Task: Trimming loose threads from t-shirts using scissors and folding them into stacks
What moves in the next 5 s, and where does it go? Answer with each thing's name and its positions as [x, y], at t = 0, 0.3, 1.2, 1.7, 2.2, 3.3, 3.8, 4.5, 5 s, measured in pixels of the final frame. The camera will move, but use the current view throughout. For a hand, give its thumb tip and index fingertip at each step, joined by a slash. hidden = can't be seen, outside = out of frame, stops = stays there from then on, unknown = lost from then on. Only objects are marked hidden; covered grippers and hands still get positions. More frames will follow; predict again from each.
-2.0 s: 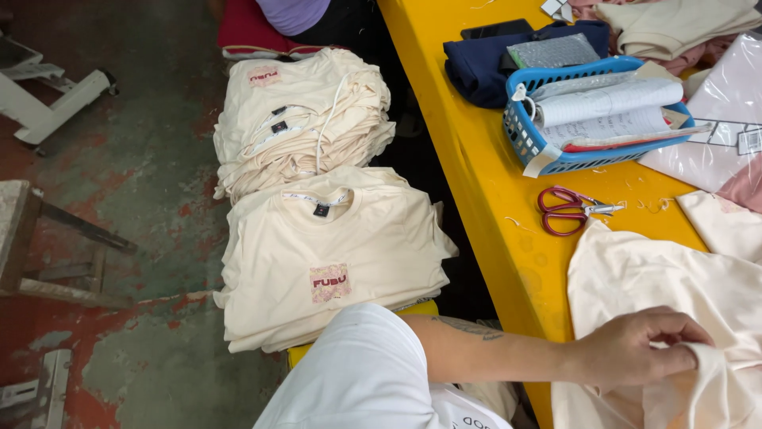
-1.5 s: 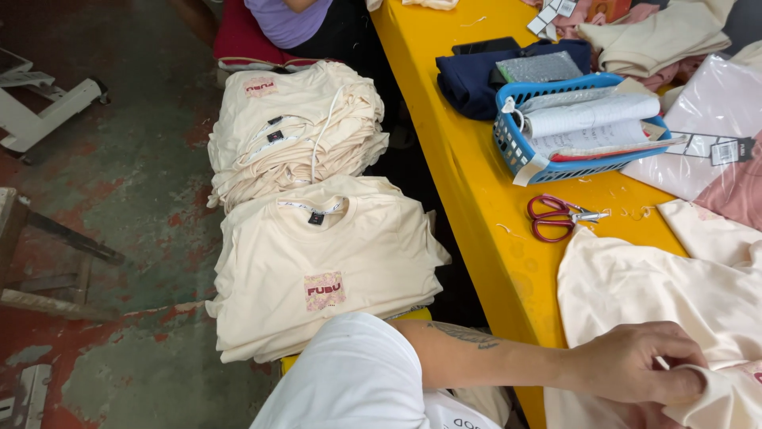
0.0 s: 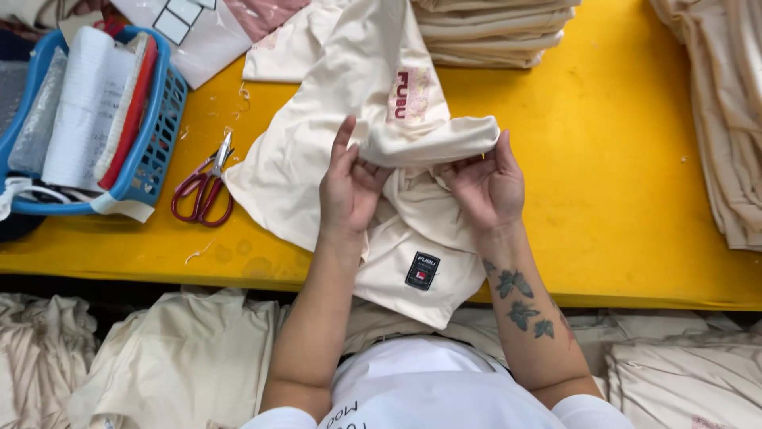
cream FUBU t-shirt: [369, 167] [364, 164] [410, 153] [442, 155] [460, 172] [451, 167] [446, 169] [431, 171] [437, 172]
left hand: [357, 145]/[352, 120] [403, 172]/[386, 131] [232, 164]/[233, 151] [345, 44]/[339, 43] [404, 150]/[407, 141] [369, 126]/[366, 106] [366, 131]/[364, 114] [227, 187]/[206, 182] [232, 190]/[214, 180]
right hand: [506, 127]/[473, 119] [470, 149]/[439, 137] unknown

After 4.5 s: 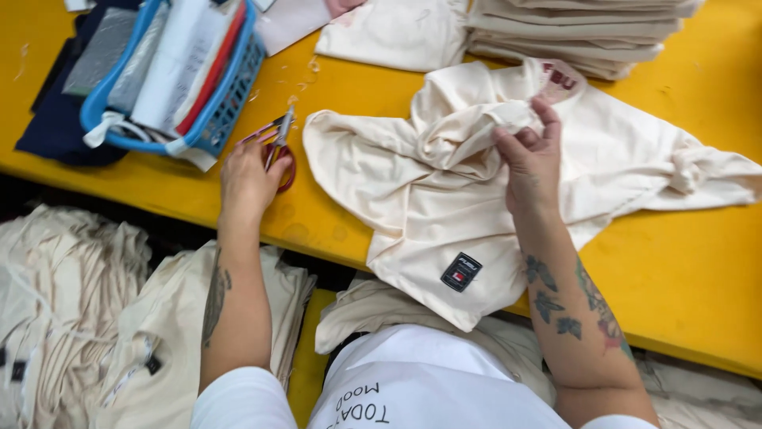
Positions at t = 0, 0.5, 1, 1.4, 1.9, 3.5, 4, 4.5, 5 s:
cream FUBU t-shirt: [482, 179] [487, 181] [490, 187] [492, 184] [495, 182] [516, 216] [491, 246] [532, 99] [484, 204]
red-handled scissors: [277, 150] [275, 143] [437, 141] [442, 144] [437, 144] [271, 116] stops
left hand: [282, 158]/[264, 150] [286, 162]/[272, 150] [414, 167]/[430, 128] [422, 167]/[435, 131] [418, 170]/[429, 134] [360, 134]/[401, 123] outside [270, 60]/[271, 58] [442, 132]/[441, 103]
right hand: [494, 127]/[539, 100] [504, 127]/[538, 104] [499, 131]/[524, 100] [497, 131]/[523, 100] [500, 127]/[540, 94] [729, 263]/[690, 228] unknown

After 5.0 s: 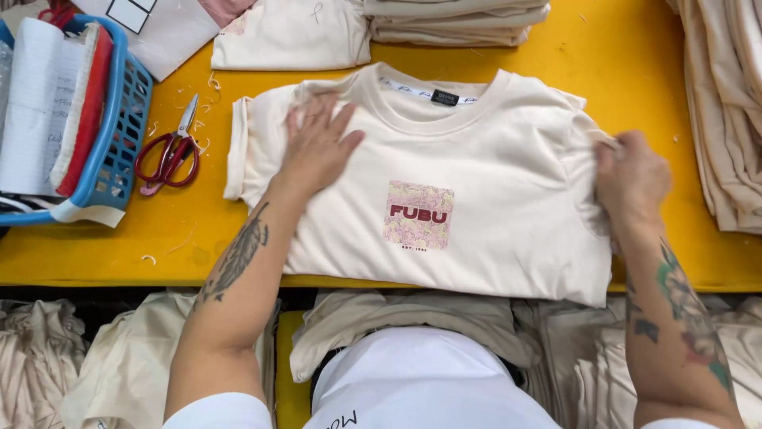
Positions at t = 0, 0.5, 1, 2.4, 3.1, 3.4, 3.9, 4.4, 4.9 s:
cream FUBU t-shirt: [423, 191] [432, 193] [431, 193] [423, 189] [426, 183] [427, 194] [457, 240] [486, 173] [457, 218]
left hand: [362, 130]/[355, 99] [348, 128]/[341, 96] [350, 128]/[341, 96] [345, 127]/[338, 95] [255, 191]/[233, 177] [278, 260]/[278, 241] unknown
right hand: [607, 146]/[620, 148] [657, 163]/[670, 170] [661, 162]/[666, 167] [527, 104]/[536, 69] [635, 223]/[658, 230] [591, 281]/[577, 274] outside outside [569, 164]/[566, 152]

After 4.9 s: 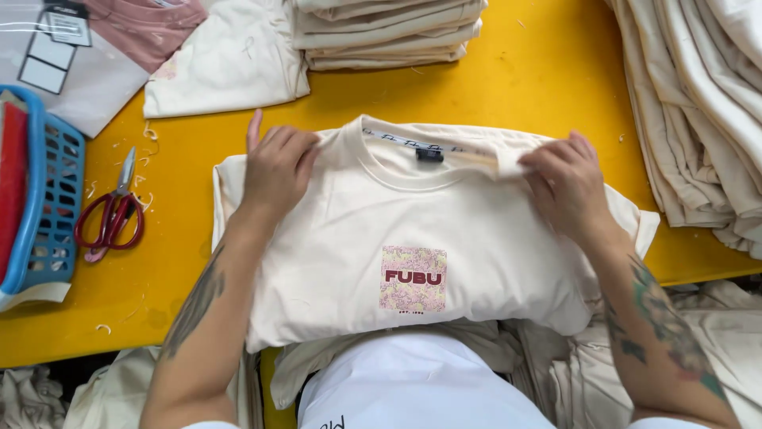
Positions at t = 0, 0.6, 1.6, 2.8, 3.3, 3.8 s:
cream FUBU t-shirt: [423, 238] [419, 236] [414, 235] [419, 238] [431, 215] hidden
left hand: [319, 154]/[317, 143] [277, 167]/[278, 158] [235, 181]/[240, 179] [265, 341]/[251, 325] unknown
right hand: [526, 174]/[521, 162] [561, 160]/[557, 138] [574, 172]/[575, 176] [536, 318]/[544, 293] outside outside

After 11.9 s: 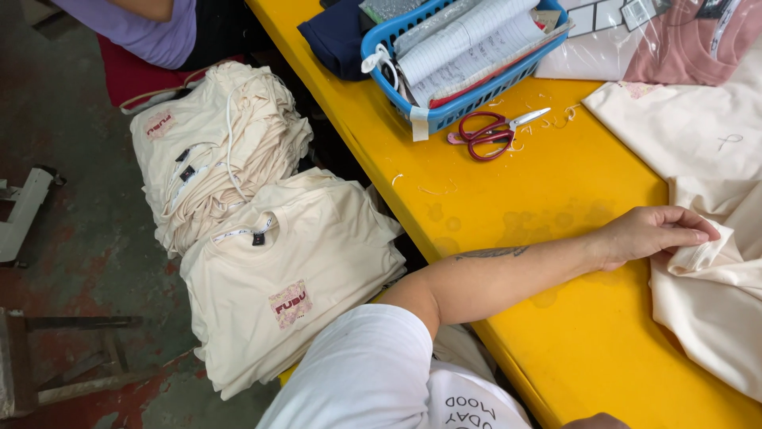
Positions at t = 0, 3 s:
cream FUBU t-shirt: [718, 280] [739, 280]
left hand: [707, 239]/[716, 234] [732, 228]/[740, 224]

